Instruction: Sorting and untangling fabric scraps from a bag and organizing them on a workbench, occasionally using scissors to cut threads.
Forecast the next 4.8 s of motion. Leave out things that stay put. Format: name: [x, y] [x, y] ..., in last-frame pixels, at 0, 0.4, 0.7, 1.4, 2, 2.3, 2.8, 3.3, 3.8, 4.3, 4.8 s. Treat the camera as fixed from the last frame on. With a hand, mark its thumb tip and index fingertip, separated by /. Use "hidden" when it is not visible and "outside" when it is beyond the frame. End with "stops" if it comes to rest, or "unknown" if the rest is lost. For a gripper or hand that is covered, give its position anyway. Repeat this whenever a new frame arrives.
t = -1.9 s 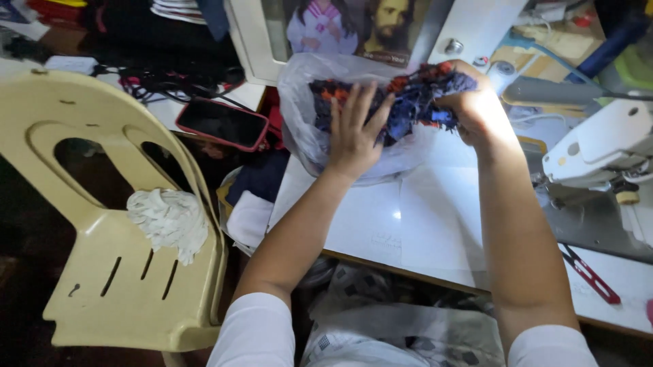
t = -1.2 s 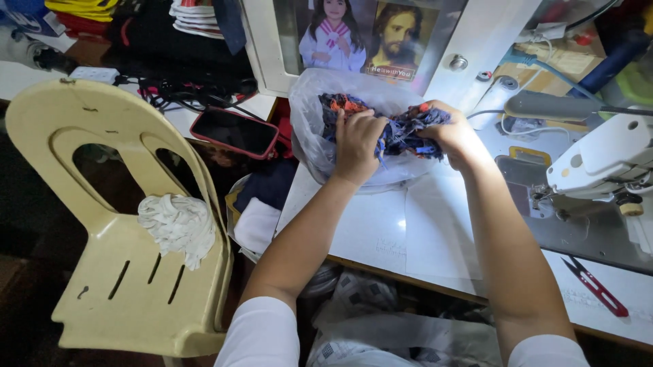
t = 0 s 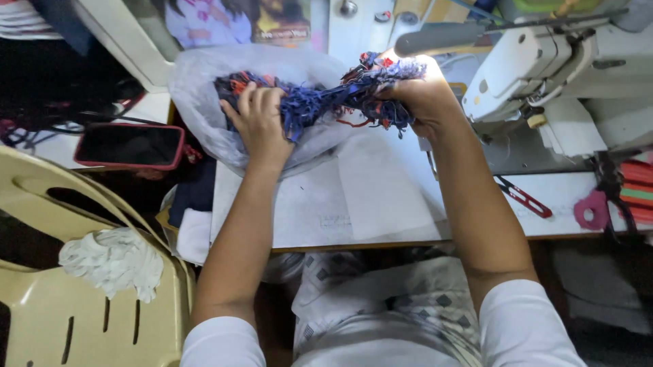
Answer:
small clump of blue and orange fabric scraps: [380, 90] [422, 148] [391, 178] [389, 178] [389, 178] [386, 181] [380, 176] [372, 172] [377, 171] stops
large tangle of navy, blue and orange fabric scraps: [263, 100] [272, 105] [275, 106] [275, 105] [274, 109] [273, 110] [270, 106] [259, 102] [263, 104] [271, 104] [273, 104]
left hand: [297, 113]/[283, 96] [287, 109]/[289, 104] [287, 110]/[289, 101] [295, 124]/[316, 112] [292, 130]/[311, 113] [288, 126]/[308, 112] [305, 118]/[317, 111] [311, 125]/[326, 100] [306, 116]/[332, 92] [296, 95]/[302, 87] [265, 89]/[268, 81]
right hand: [374, 92]/[375, 74] [407, 154]/[416, 133] [404, 195]/[392, 176] [374, 124]/[376, 121] [385, 124]/[386, 130] [365, 180]/[360, 160] [368, 170]/[361, 154] [325, 140]/[329, 92] [345, 128]/[343, 131] [345, 144]/[353, 150] [350, 143]/[353, 149]

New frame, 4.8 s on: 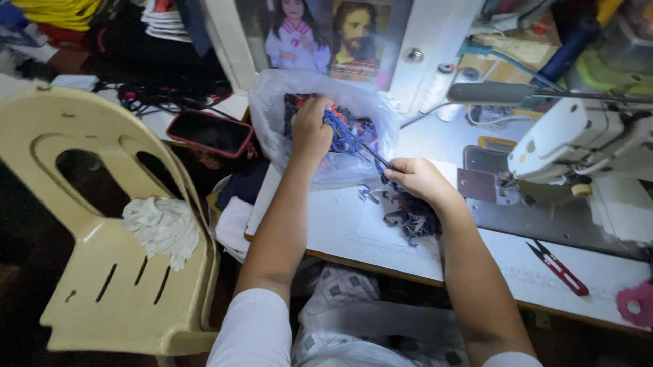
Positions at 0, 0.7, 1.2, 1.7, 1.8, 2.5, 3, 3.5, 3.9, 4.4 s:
small clump of blue and orange fabric scraps: [412, 210] [408, 201] [434, 209] [441, 213] stops
large tangle of navy, blue and orange fabric scraps: [331, 124] [316, 123] [326, 127] [326, 125] [326, 124] [324, 125] [324, 126] [332, 126] [321, 121] [329, 127]
large scissors with pink and black handles: [637, 304] [637, 304] [637, 304] outside outside outside outside outside outside [421, 296]
left hand: [327, 111]/[332, 104] [354, 164]/[377, 138] [373, 181]/[382, 162] [367, 166]/[374, 165] [369, 167]/[373, 165] [369, 164]/[371, 167] [364, 164]/[362, 166] [357, 164]/[360, 161] [368, 161]/[372, 160] [373, 160]/[381, 162]
right hand: [390, 173]/[392, 179] [426, 194]/[425, 178] [463, 241]/[449, 216] [634, 315]/[644, 315] [632, 332]/[646, 331] outside outside outside outside [420, 345]/[421, 328]

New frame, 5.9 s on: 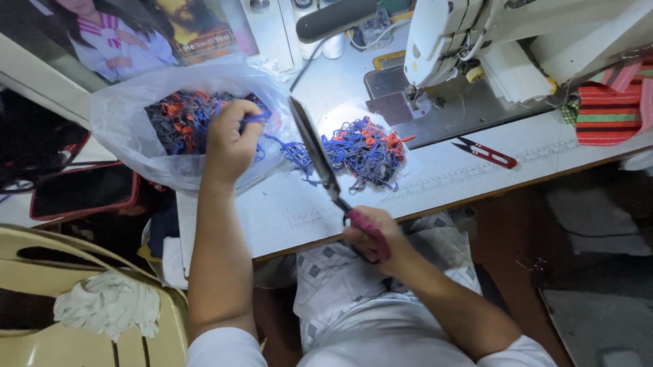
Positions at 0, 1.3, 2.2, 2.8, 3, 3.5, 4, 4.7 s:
large scissors with pink and black handles: [341, 202] [499, 102] [499, 102] [499, 102] [501, 105] [509, 114] [461, 264] [335, 213]
left hand: [259, 120]/[261, 120] [270, 134]/[278, 140] [277, 127]/[277, 127] [290, 126]/[291, 132] [290, 132]/[292, 135] [287, 134]/[286, 139] [286, 135]/[286, 138] [286, 134]/[283, 142]
right hand: [341, 229]/[360, 234] [408, 146]/[404, 121] [386, 102]/[380, 108] [481, 124]/[488, 112] [513, 128]/[525, 126] [516, 136]/[521, 141] [478, 271]/[473, 264] [352, 232]/[363, 247]

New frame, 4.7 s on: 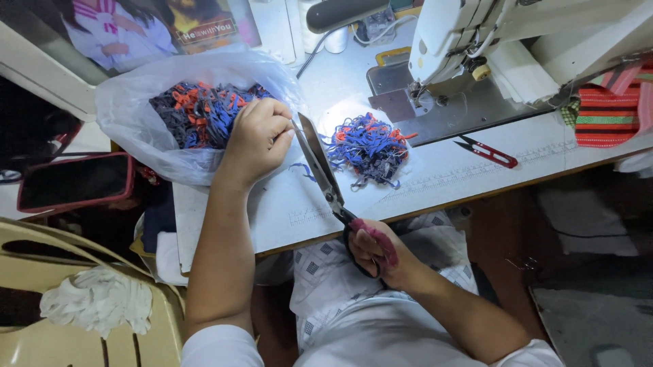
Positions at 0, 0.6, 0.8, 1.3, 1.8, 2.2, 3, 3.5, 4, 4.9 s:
small clump of blue and orange fabric scraps: [368, 148] [368, 148] [368, 148] [368, 148] [368, 148] [358, 149] [356, 154] [358, 158] [354, 168] [335, 151]
large scissors with pink and black handles: [341, 210] [357, 214] [452, 204] [522, 99] [515, 106] [520, 104] stops
left hand: [291, 129]/[287, 137] [274, 124]/[272, 129] [291, 139]/[277, 115] [274, 119]/[262, 91] [302, 169]/[298, 164] [299, 165]/[295, 159] [299, 170]/[299, 159] [319, 155]/[316, 153] [337, 158]/[339, 142] [313, 146]/[312, 120]
right hand: [355, 230]/[365, 245] [355, 252]/[371, 249] [449, 241]/[472, 239] [521, 130]/[537, 129] [504, 125]/[515, 110] [364, 173]/[353, 134] [369, 158]/[360, 134] [364, 157]/[356, 132] [359, 153]/[349, 144] [344, 133]/[331, 119]

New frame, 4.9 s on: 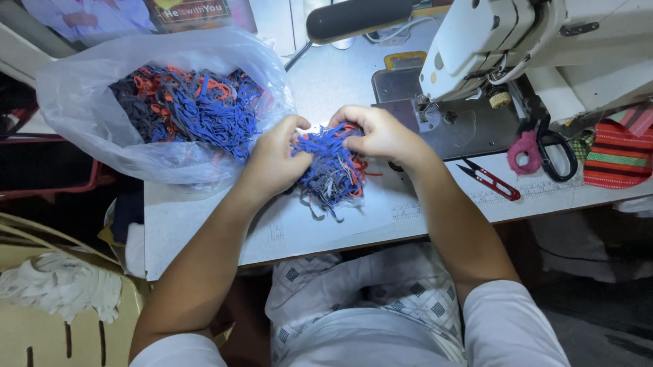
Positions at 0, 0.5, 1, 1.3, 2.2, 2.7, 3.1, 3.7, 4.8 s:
small clump of blue and orange fabric scraps: [331, 165] [334, 172] [332, 173] [347, 172] [345, 161] [339, 161] [337, 158] [340, 159] [328, 178]
left hand: [308, 158]/[309, 129] [323, 159]/[310, 145] [292, 159]/[293, 142] [315, 144]/[310, 146] [314, 154]/[316, 137] [313, 148]/[318, 139] [304, 143]/[303, 126] [306, 179]/[312, 171] [323, 144]/[309, 118]
right hand: [343, 146]/[331, 129] [364, 139]/[341, 132] [359, 134]/[360, 132] [387, 129]/[383, 132] [378, 149]/[368, 139] [362, 145]/[353, 135] [355, 139]/[352, 120] [369, 163]/[364, 166] [333, 205]/[320, 150]

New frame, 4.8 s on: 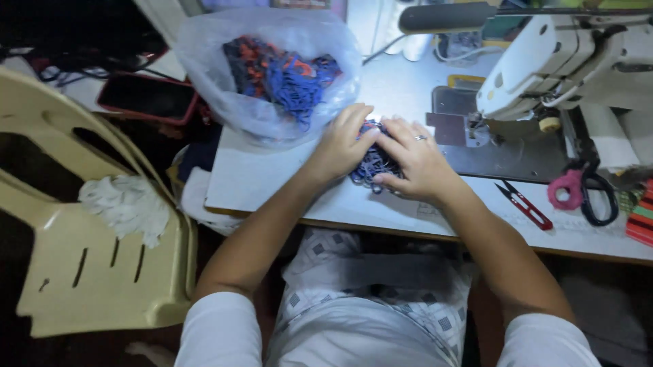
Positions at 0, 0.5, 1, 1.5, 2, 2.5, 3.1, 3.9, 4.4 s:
left hand: [377, 130]/[371, 107] [384, 129]/[375, 112] [375, 123]/[373, 112] [307, 158]/[302, 135] [309, 96]/[288, 56] [314, 96]/[294, 71] stops
right hand: [372, 184]/[374, 135] [372, 180]/[379, 129] [369, 181]/[375, 130] [375, 182]/[376, 127] [390, 172]/[374, 134] [390, 159]/[388, 122] [392, 153]/[391, 120] stops

